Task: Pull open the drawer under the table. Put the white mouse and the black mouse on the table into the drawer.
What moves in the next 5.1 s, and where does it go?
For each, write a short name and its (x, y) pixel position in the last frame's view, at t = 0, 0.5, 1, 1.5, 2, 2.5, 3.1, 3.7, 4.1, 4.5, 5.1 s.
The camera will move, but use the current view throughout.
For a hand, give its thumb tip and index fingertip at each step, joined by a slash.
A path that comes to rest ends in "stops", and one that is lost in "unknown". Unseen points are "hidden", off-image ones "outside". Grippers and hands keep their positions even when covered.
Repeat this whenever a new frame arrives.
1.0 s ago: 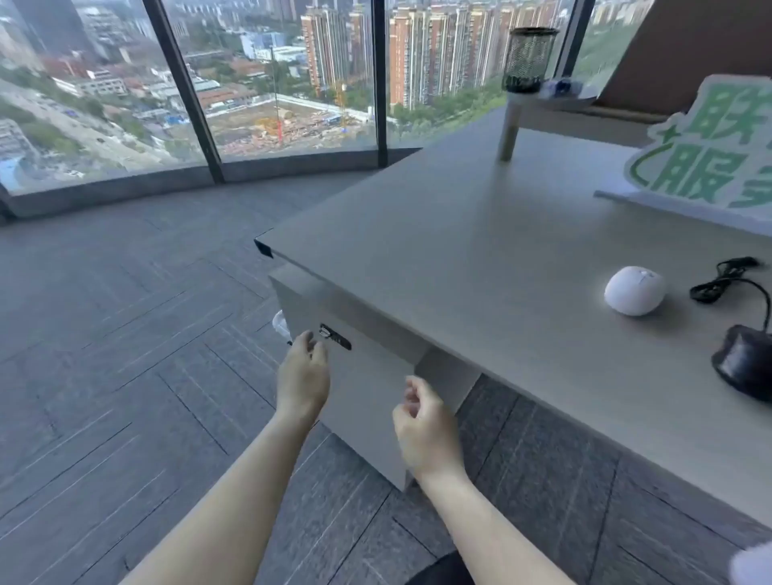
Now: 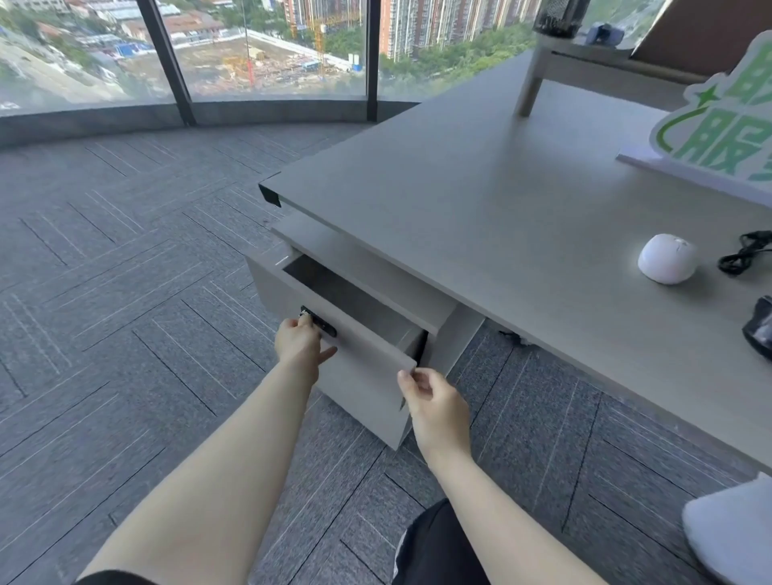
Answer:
grey top drawer: (344, 316) (282, 377) (263, 403) (276, 388) stops
white wireless mouse: (667, 258) (667, 258) (667, 258) (667, 258) (682, 252) (612, 195) (223, 298) (280, 363) (278, 371) (274, 380) (274, 380)
black wired mouse: (761, 328) (761, 328) (761, 328) (761, 328) outside outside (356, 260) (333, 348) (336, 371) stops
left hand: (307, 320)/(312, 323) (184, 427)/(194, 423) (98, 469)/(106, 456) (630, 307)/(620, 276) (698, 285)/(685, 244) (620, 222)/(604, 172) (237, 311)/(207, 281) (287, 372)/(270, 355) (291, 326)/(281, 307) (617, 296)/(618, 282) outside
right hand: (401, 372)/(403, 377) (271, 554)/(300, 543) (242, 583)/(263, 574) (755, 342)/(768, 300) (739, 310)/(751, 297) outside (340, 279)/(346, 225) (325, 374)/(321, 343) (338, 338)/(333, 312) (731, 302)/(704, 274) outside

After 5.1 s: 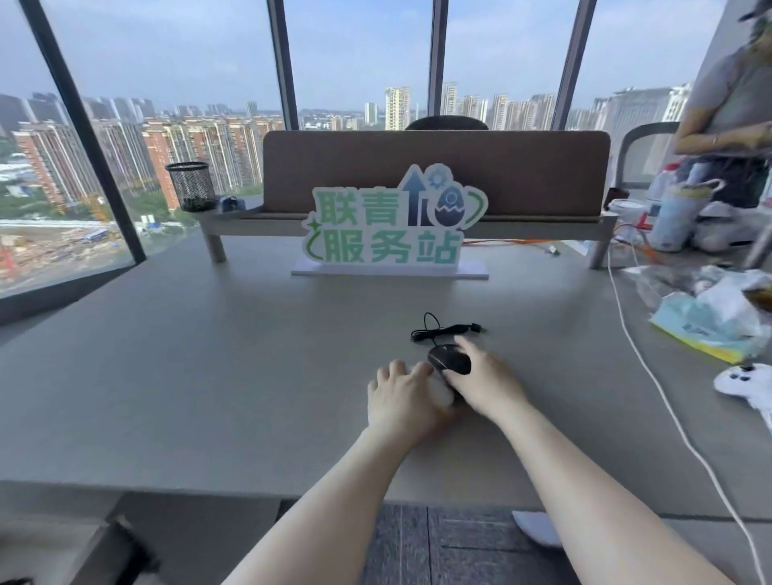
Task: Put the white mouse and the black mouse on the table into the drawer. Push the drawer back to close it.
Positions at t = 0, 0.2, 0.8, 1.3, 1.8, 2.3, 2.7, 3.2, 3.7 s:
grey top drawer: (60, 555) (60, 555) (60, 555) (60, 555) (60, 555) (60, 555) outside outside outside
flat white wireless mouse: (434, 386) (399, 389) outside outside outside outside outside outside hidden
black wired mouse: (452, 365) (447, 348) outside outside outside outside stops
left hand: (456, 400)/(432, 371) (419, 399)/(396, 360) outside outside outside outside outside outside outside
right hand: (445, 370)/(456, 337) (441, 359)/(451, 326) outside outside outside outside outside outside outside/(142, 522)

